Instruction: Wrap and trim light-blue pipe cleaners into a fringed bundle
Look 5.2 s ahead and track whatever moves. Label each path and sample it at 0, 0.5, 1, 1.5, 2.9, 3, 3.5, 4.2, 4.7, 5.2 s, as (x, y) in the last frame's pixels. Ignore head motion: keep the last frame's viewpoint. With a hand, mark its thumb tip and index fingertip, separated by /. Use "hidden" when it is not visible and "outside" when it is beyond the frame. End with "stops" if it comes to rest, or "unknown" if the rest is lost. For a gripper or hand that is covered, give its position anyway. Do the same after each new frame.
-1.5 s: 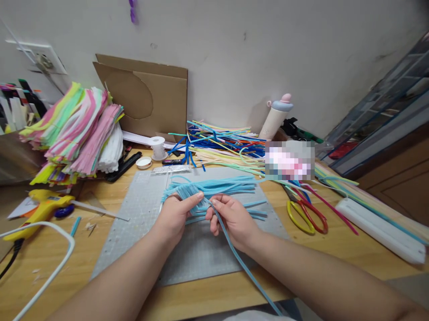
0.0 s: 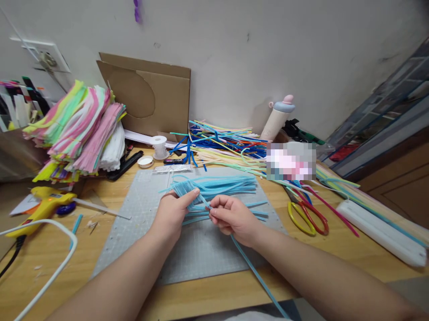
long light-blue pipe cleaner: (251, 266) (269, 275) (255, 265) (258, 266) (271, 274) (271, 274) (262, 261) (281, 282) (282, 283) (286, 288)
left hand: (201, 189)/(199, 192) (199, 190)/(196, 191) (199, 189)/(196, 190) (202, 190)/(199, 192) (212, 197)/(211, 196) (214, 200)/(212, 200) (216, 205)/(217, 211) (211, 200)/(207, 205) stops
right hand: (209, 210)/(212, 207) (214, 208)/(213, 207) (210, 206)/(211, 210) (210, 209)/(210, 209) (217, 205)/(212, 209) (217, 204)/(213, 210) (216, 206)/(217, 211) (221, 212)/(209, 209) (217, 208)/(212, 206) (215, 208)/(210, 207)

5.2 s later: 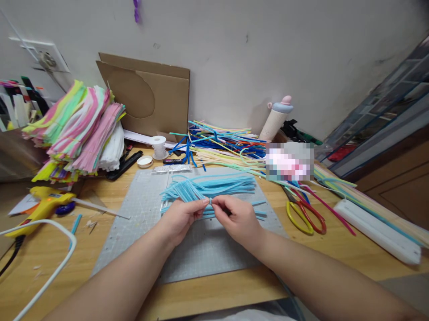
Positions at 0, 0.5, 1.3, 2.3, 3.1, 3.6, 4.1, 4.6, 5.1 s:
light-blue fringed pipe cleaner bundle: (191, 193) (191, 193) (191, 194) (190, 194) (193, 197) (191, 194) (188, 192) (193, 193) (204, 206)
long light-blue pipe cleaner: (283, 285) (260, 264) (256, 267) (259, 268) (261, 268) (269, 265) (254, 267) (273, 258) (253, 270)
left hand: (210, 200)/(208, 202) (211, 200)/(205, 205) (213, 202)/(209, 202) (211, 202)/(205, 206) (214, 207)/(214, 207) (211, 203)/(209, 197) (209, 200)/(203, 203) (213, 204)/(210, 204) (222, 224)/(219, 224)
right hand: (214, 207)/(209, 207) (212, 208)/(215, 206) (211, 203)/(217, 209) (214, 210)/(209, 207) (214, 209)/(219, 213) (210, 206)/(209, 208) (211, 205)/(217, 209) (217, 194)/(218, 195) (212, 204)/(209, 201)

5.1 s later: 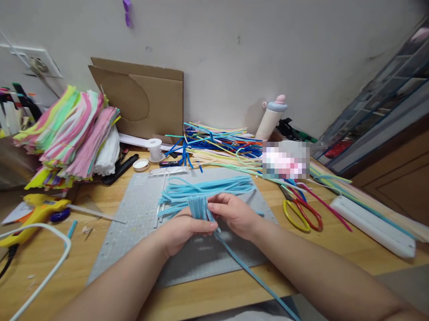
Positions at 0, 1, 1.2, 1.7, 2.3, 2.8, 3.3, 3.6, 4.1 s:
light-blue fringed pipe cleaner bundle: (199, 208) (203, 213) (203, 207) (192, 198) (189, 242) (190, 240) (192, 242) (192, 242) (194, 249)
long light-blue pipe cleaner: (248, 270) (244, 273) (242, 271) (243, 270) (231, 292) (223, 255) (224, 262) (205, 258) (202, 263)
left hand: (218, 225)/(215, 225) (205, 200)/(202, 203) (200, 193)/(198, 197) (189, 197)/(193, 195) (197, 279)/(202, 262) (203, 312)/(210, 251) (199, 317)/(211, 256) (194, 303)/(203, 254) (184, 271)/(195, 249)
right hand: (207, 206)/(204, 203) (208, 203)/(208, 204) (212, 194)/(210, 198) (212, 262)/(218, 249) (245, 289)/(258, 300) (228, 252)/(214, 249) (228, 261)/(213, 257) (214, 262)/(197, 250) (212, 263)/(196, 253)

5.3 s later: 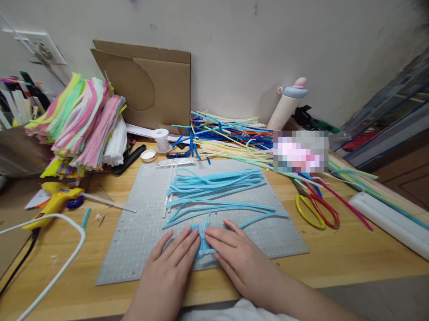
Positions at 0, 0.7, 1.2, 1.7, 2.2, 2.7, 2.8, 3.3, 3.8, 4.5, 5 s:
left hand: (184, 261)/(205, 241) (184, 259)/(203, 237) (182, 259)/(203, 236) (180, 259)/(204, 236) (183, 257)/(205, 236) (188, 255)/(198, 229) (188, 257)/(200, 233) (179, 262)/(209, 243) (187, 258)/(203, 237) (193, 255)/(208, 235) (193, 253)/(208, 233)
right hand: (217, 255)/(201, 241) (216, 251)/(199, 239) (215, 251)/(197, 238) (215, 250)/(195, 237) (216, 250)/(197, 239) (221, 246)/(204, 233) (223, 246)/(208, 237) (221, 258)/(200, 247) (219, 256)/(201, 248) (220, 255)/(202, 245) (218, 261)/(202, 249)

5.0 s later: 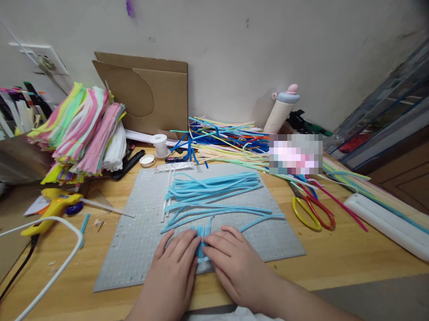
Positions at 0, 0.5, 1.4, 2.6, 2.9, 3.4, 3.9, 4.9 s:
long light-blue pipe cleaner: hidden hidden hidden (216, 252) (184, 289) (183, 296) (196, 285) (198, 283)
red and yellow handled scissors: (308, 206) (308, 206) (308, 206) (308, 206) (304, 204) (294, 227) (278, 260) (248, 260)
left hand: (191, 257)/(206, 237) (190, 256)/(205, 238) (189, 255)/(206, 239) (218, 232)/(226, 230) (174, 217)/(179, 219) (192, 238)/(191, 233) (210, 221)/(207, 218) (217, 221)/(214, 222)
right hand: (215, 265)/(200, 253) (216, 263)/(201, 256) (214, 261)/(201, 259) (223, 246)/(215, 243) (299, 204)/(302, 201) unknown

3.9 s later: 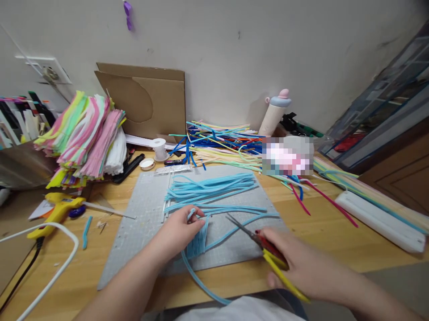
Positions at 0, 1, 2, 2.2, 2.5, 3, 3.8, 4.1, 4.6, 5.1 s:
light-blue fringed pipe cleaner bundle: (197, 241) (197, 243) (197, 245) (197, 245) (197, 244) (196, 239) (207, 246) stops
long light-blue pipe cleaner: (195, 279) (197, 278) (197, 278) (196, 279) (196, 278) (193, 275) (197, 280) (200, 280) (205, 280) (218, 287)
red and yellow handled scissors: (271, 254) (244, 255) (242, 255) (241, 254) (243, 251) (258, 230) (277, 204) (277, 204) (294, 200) (281, 261)
left hand: (207, 219)/(205, 218) (214, 220)/(211, 221) (214, 222)/(210, 223) (213, 221)/(209, 223) (212, 220)/(208, 222) (204, 210)/(199, 216) (208, 217)/(205, 227) (218, 221)/(218, 229) (224, 220)/(224, 232) (242, 224)/(242, 242)
right hand: (267, 278)/(266, 253) (237, 259)/(244, 252) (234, 261)/(242, 251) (234, 260)/(242, 251) (240, 269)/(242, 244) unknown

